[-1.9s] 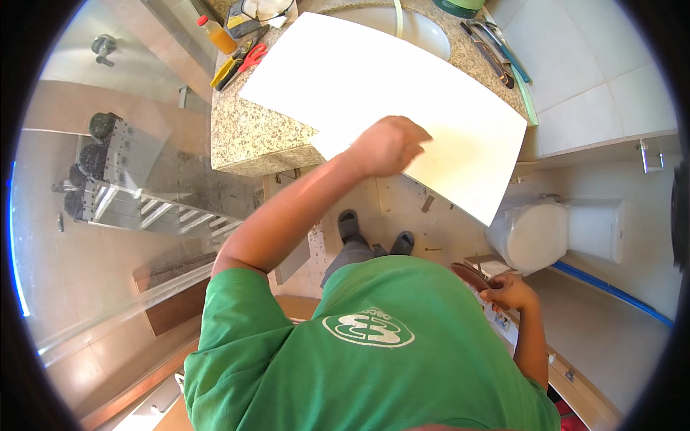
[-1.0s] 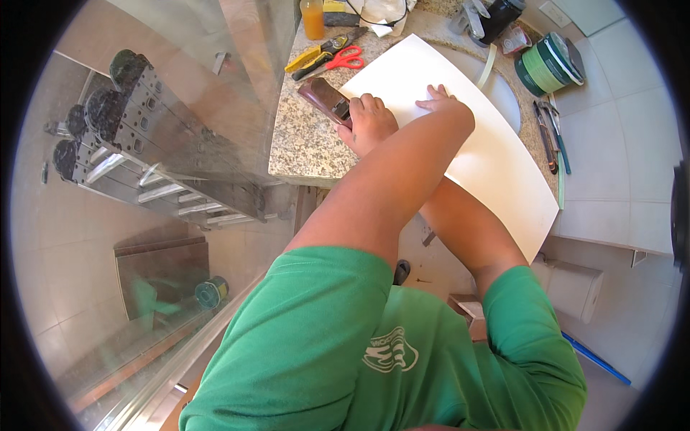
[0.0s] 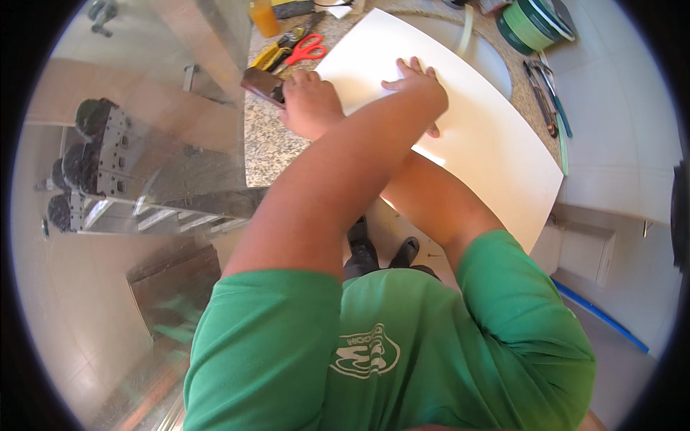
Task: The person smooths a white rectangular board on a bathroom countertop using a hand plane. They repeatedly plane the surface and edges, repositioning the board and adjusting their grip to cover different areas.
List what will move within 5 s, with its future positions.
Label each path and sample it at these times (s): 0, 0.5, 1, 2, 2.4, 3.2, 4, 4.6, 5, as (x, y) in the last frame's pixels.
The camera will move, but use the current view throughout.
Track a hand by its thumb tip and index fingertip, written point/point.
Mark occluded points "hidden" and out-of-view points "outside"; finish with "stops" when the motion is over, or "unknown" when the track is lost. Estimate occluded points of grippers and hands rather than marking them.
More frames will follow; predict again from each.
wooden hand plane: (270, 88) (279, 96) (354, 150) (499, 253) (543, 285) (303, 114) (259, 82) (276, 89) (344, 125)
left hand: (434, 139)/(431, 68) (422, 131)/(423, 67) (420, 134)/(418, 63) (387, 108)/(407, 56) (388, 107)/(408, 56) (412, 124)/(419, 75) (423, 128)/(429, 69) (418, 125)/(428, 67) (408, 122)/(419, 60)
right hand: (285, 111)/(294, 92) (299, 120)/(303, 102) (362, 160)/(368, 143) (501, 277)/(516, 259) (545, 296)/(538, 279) (330, 148)/(327, 126) (273, 102)/(282, 80) (291, 114)/(296, 95) (349, 150)/(354, 132)

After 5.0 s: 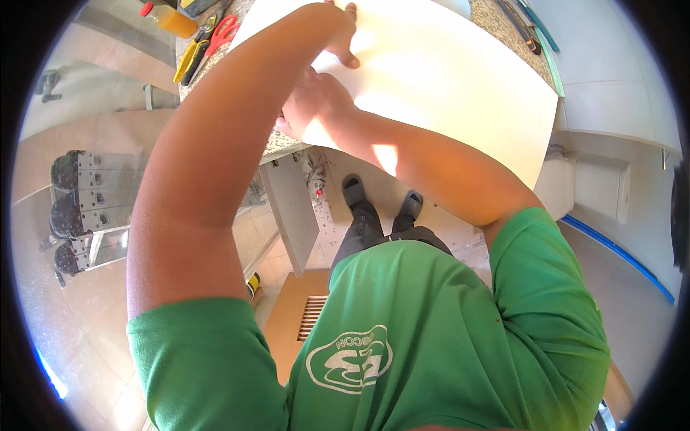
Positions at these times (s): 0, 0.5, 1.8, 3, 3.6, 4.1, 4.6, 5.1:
wooden hand plane: (269, 94) (382, 129) (475, 169) (180, 81) (214, 46) (193, 79) (188, 84) (236, 90)
white rectangular board: (420, 67) (427, 74) (417, 85) (416, 69) (441, 43) (442, 40) (442, 53) (439, 57)
left hand: (349, 69)/(347, 1) (327, 61)/(341, 1) (321, 60)/outside (356, 70)/(351, 0) (382, 50)/(376, 20) (383, 54)/(377, 18) (351, 49)/(355, 20) (340, 41)/outside
right hand: (284, 118)/(287, 97) (400, 158)/(407, 135) (484, 197)/(497, 169) (209, 98)/(209, 80) (213, 69)/(234, 48) (206, 95)/(216, 72) (213, 95)/(214, 75) (245, 98)/(250, 77)

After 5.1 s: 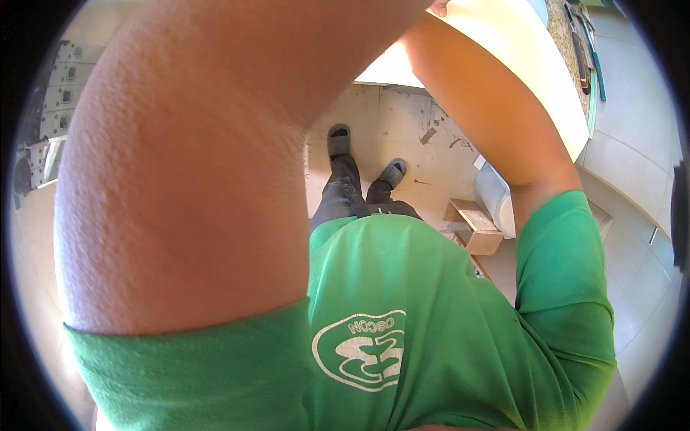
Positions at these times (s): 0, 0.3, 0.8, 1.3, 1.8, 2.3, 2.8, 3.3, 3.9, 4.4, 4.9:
wooden hand plane: outside (325, 5) (400, 57) (470, 133) (494, 170) (518, 218) (493, 242) (470, 218) (452, 126) (411, 57) (465, 111)
white rectangular board: (507, 48) (509, 63) (512, 82) (479, 64) (484, 80) (471, 79) (461, 79) (460, 82) (485, 93) (479, 76) (480, 66)
left hand: outside outside outside outside (407, 1)/outside unknown
right hand: outside (340, 14)/outside (417, 94)/(431, 70) (474, 166)/(495, 143) (494, 200)/(514, 178) (514, 241)/(532, 226) (500, 265)/(515, 246) (476, 238)/(488, 224) (454, 157)/(471, 138) (422, 95)/(425, 78) (465, 147)/(473, 135)

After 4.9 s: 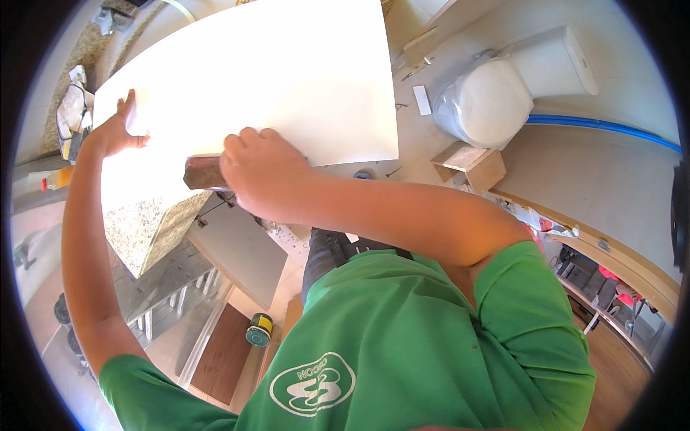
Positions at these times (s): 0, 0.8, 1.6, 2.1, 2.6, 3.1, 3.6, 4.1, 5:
wooden hand plane: (209, 172) (304, 163) (486, 154) (465, 191) (456, 181) (459, 188) (455, 189) (456, 165) (395, 134)
white rectangular board: (248, 86) (248, 94) (245, 95) (234, 95) stops
left hand: (141, 147)/(129, 88) (141, 146)/(129, 88) (144, 143)/(132, 89) (275, 186)/(251, 143) (364, 189)/(367, 150) (370, 169)/(364, 126) (354, 158)/(333, 113) (441, 201)/(419, 150) (429, 197)/(409, 184)
right hand: (247, 184)/(244, 168) (334, 184)/(329, 154) (486, 181)/(496, 151) (462, 194)/(463, 189) (455, 184)/(460, 178) (456, 192)/(457, 186) (453, 191)/(452, 189) (467, 167)/(447, 156) (507, 132)/(493, 124)

